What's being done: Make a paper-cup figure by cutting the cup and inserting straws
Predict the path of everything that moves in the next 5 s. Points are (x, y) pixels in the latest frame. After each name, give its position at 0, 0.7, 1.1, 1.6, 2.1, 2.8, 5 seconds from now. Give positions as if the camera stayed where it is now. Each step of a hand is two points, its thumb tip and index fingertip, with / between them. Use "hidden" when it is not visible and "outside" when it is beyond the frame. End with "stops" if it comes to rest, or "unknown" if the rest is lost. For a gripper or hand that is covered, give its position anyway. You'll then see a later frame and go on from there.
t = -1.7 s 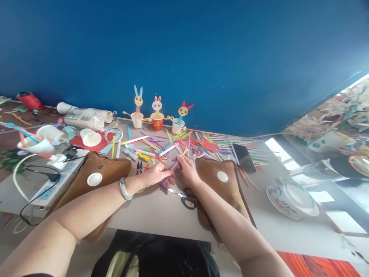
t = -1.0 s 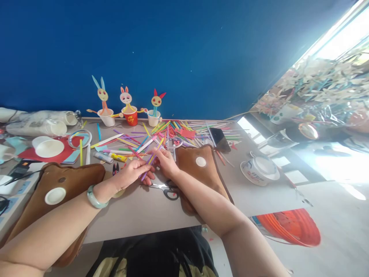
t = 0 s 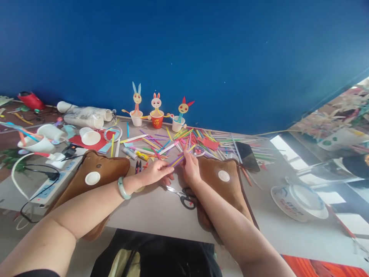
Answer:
white paper cup: (90, 136) (90, 136) (90, 136) (90, 136) (90, 136) (90, 136) (136, 149)
left hand: (176, 168)/(175, 171) (166, 157)/(169, 153) (165, 154)/(168, 151) (164, 158)/(169, 155) (165, 159)/(169, 158) (165, 159)/(170, 159) (121, 142)/(119, 146)
right hand: (185, 148)/(179, 156) (169, 150)/(170, 141) (160, 121)/(161, 116) (159, 120)/(160, 122) (161, 121)/(163, 123) (160, 124)/(160, 116) (174, 191)/(176, 170)

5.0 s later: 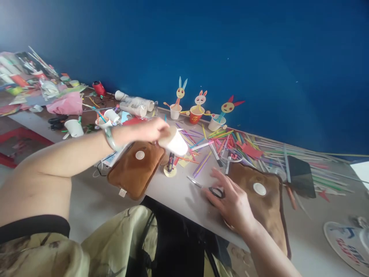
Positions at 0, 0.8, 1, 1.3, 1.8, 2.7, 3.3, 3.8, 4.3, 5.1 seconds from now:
white paper cup: (174, 142) (204, 174) (204, 176) (203, 177) (202, 177) (198, 177) (204, 173) (202, 174) (199, 174) (197, 174)
clear tape roll: hidden (155, 123) (150, 114) (143, 108) (142, 106) (140, 116) stops
stack of colored paper sheets: (134, 122) (134, 122) (134, 122) (134, 122) (144, 127) (146, 126) (139, 125) stops
left hand: (166, 135)/(164, 138) (146, 127)/(148, 126) (146, 119)/(145, 118) (146, 108)/(139, 107) (144, 127)/(141, 124) (147, 126)/(140, 122) (165, 139)/(169, 137) (159, 159)/(163, 149) (155, 134)/(152, 143) (149, 121)/(143, 133)
right hand: (206, 188)/(212, 170) (198, 177)/(205, 162) (198, 179)/(206, 163) (199, 179)/(205, 164) (197, 180)/(204, 165) (196, 181)/(201, 166) (196, 178)/(207, 162) (196, 178)/(205, 163) (194, 180)/(203, 163) (194, 181)/(201, 164)

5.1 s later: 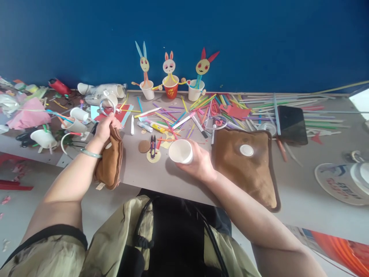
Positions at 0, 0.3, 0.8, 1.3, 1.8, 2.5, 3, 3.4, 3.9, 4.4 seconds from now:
white paper cup: (181, 152) (181, 152) (193, 145) (183, 141) (183, 141) (182, 145) (181, 146) (181, 185) (183, 192) (186, 190)
brown hot water bag: (110, 158) (120, 159) (119, 153) stops
left hand: (112, 110)/(112, 125) (135, 118)/(132, 127) (193, 156)/(196, 131) (188, 145)/(185, 133) (190, 146)/(190, 137) (181, 145)/(187, 138) (188, 156)/(188, 140) (178, 197)/(189, 178) (178, 207)/(195, 190) (181, 204)/(198, 183)
right hand: (177, 160)/(180, 141) (177, 160)/(180, 143) (179, 153)/(197, 131) (179, 155)/(189, 131) (179, 154)/(195, 128) (178, 159)/(190, 131) (174, 166)/(185, 134) (194, 142)/(190, 143) (190, 143)/(189, 143) (185, 123)/(181, 116)

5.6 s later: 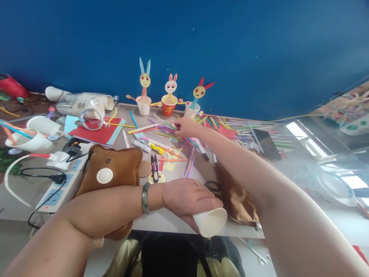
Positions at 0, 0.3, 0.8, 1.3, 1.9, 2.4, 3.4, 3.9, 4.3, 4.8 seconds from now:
white paper cup: (209, 221) (210, 221) (210, 220) (210, 218) (211, 214) (208, 211) (204, 210) (201, 208) stops
brown hot water bag: (238, 195) (238, 195) (238, 195) (238, 195) (238, 195) (238, 195) (247, 187) (248, 185) (247, 178) (288, 201)
left hand: (210, 241)/(220, 206) (210, 238)/(219, 206) (210, 240)/(216, 204) (208, 239)/(218, 203) (207, 233)/(219, 199) (208, 231)/(217, 197) (204, 224)/(215, 201) (201, 218)/(213, 197) (198, 215)/(211, 196) (202, 218)/(210, 198)
right hand: (177, 132)/(178, 132) (171, 130)/(167, 123) (160, 141)/(159, 138) (165, 129)/(164, 130) (169, 133)/(165, 132) (195, 128)/(192, 127) (266, 184)/(261, 180) (223, 186)/(238, 173) (243, 181)/(237, 176) (336, 204)/(321, 198)

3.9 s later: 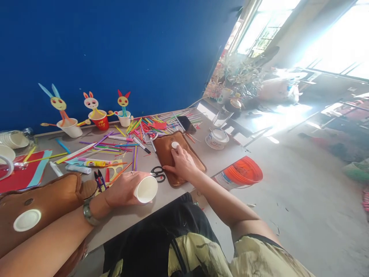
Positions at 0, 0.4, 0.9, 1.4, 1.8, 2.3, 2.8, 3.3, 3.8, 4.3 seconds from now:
brown hot water bag: (179, 156) (177, 152) (195, 155) (199, 164) (189, 165) stops
thin white tape ring: hidden hidden (178, 161) (174, 165) (174, 155) (143, 154) (145, 157) stops
red paper scrap: (160, 125) (160, 125) (160, 125) (160, 125) (160, 125) (160, 125) (158, 125) (160, 115) hidden hidden
right hand: (164, 166)/(171, 151) (175, 155)/(171, 153) (209, 143)/(204, 144) (181, 176)/(180, 171) (176, 153)/(177, 157) (147, 158)/(149, 160) (159, 129)/(162, 128) (163, 120)/(165, 122) (168, 121)/(169, 119) (176, 120)/(177, 116)

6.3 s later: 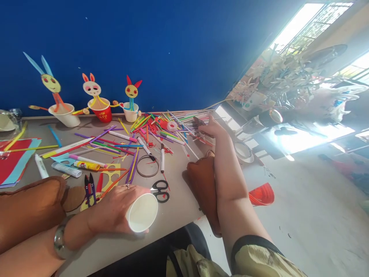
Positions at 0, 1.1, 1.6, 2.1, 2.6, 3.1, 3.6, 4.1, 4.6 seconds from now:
white paper cup: (142, 212) (141, 200) (105, 152) (102, 152) (108, 152) (95, 149) (93, 148) (82, 140) (73, 142)
left hand: (145, 227)/(151, 193) (144, 215)/(146, 184) (120, 157)/(105, 140) (109, 148)/(106, 143) (122, 160)/(106, 141) (110, 149)/(98, 132) (110, 148)/(96, 131) (78, 137)/(85, 128) (60, 134)/(81, 127)
right hand: (198, 130)/(208, 116) (156, 142)/(154, 134) (145, 153)/(143, 150) (154, 146)/(152, 146) (154, 139)/(153, 140) (152, 150)/(149, 151) (158, 147)/(156, 145) (153, 156)/(152, 155) (142, 194)/(139, 191)

